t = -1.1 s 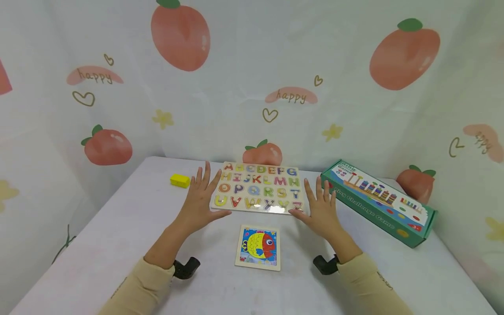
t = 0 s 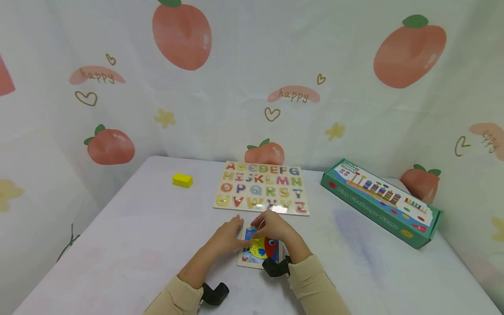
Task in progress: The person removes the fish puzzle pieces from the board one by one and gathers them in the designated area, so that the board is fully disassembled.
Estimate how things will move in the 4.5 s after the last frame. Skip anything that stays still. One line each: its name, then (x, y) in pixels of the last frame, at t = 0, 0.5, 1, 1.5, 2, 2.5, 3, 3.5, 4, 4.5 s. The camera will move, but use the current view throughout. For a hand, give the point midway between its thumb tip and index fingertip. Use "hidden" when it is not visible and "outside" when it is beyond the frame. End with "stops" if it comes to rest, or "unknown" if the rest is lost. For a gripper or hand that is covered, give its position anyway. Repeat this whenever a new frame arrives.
blue corner puzzle piece with yellow patch: (250, 234) (250, 234) (249, 233) (250, 234) (249, 233) (250, 232) (251, 231) (275, 228) (296, 228) (297, 229)
right hand: (248, 234) (247, 236) (247, 235) (248, 235) (246, 235) (247, 235) (250, 229) (275, 224) (295, 225) (296, 227)

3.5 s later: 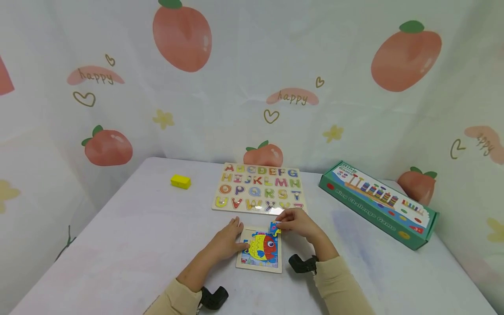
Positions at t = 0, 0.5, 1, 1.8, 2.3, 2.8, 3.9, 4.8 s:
blue corner puzzle piece with yellow patch: (274, 229) (295, 230) (296, 230) (295, 231) hidden hidden (297, 232) (297, 232)
right hand: (274, 225) (294, 227) (294, 229) (292, 226) (269, 231) (259, 236) (259, 239) (258, 234)

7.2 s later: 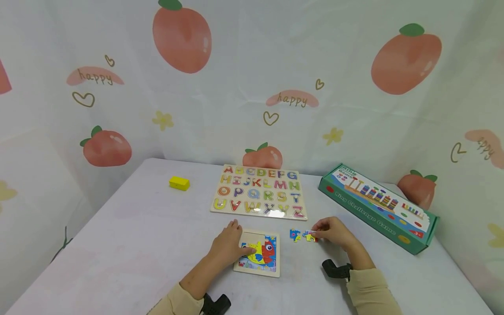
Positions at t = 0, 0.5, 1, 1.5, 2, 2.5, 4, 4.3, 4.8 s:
blue and red corner puzzle piece: (270, 241) (270, 241) (270, 241) (270, 241) (270, 241) (269, 242) (270, 240) (271, 238) (290, 235)
right hand: (310, 235) (310, 236) (308, 227) (283, 231) (267, 241) (266, 247) (266, 243) (268, 239) (287, 232)

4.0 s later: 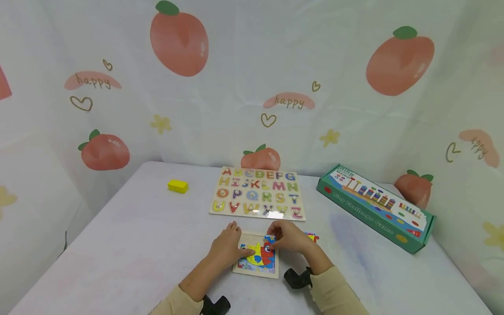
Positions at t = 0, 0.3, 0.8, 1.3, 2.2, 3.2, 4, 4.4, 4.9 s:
blue and red corner puzzle piece: (269, 242) (270, 239) (289, 236) (311, 234) (326, 238) stops
right hand: (265, 244) (267, 240) (286, 233) (308, 230) (324, 237) (323, 237) (293, 229) (255, 242) (247, 252)

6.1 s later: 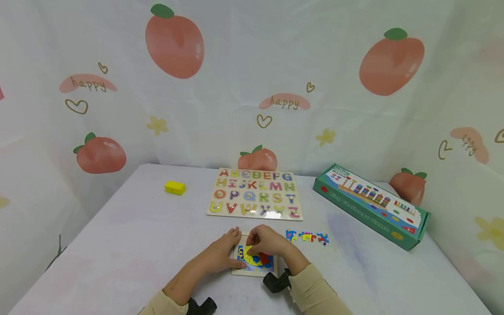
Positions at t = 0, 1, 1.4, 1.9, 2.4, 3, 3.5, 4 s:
fish tail puzzle piece: (244, 252) (246, 251) (257, 250) (275, 249) (292, 253) stops
right hand: (245, 253) (248, 249) (257, 246) (275, 247) (291, 250) stops

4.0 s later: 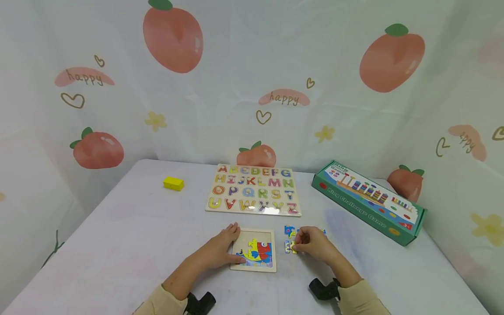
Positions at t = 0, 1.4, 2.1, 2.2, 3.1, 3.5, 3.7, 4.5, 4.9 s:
yellow fish body puzzle piece with blue fin: (254, 249) (254, 249) (254, 248) (254, 248) (254, 248) (256, 245) (263, 244) (298, 247) (309, 247)
right hand: (292, 247) (276, 246) (252, 248) (252, 248) (252, 246) (255, 239) (261, 238) (298, 242) (308, 242)

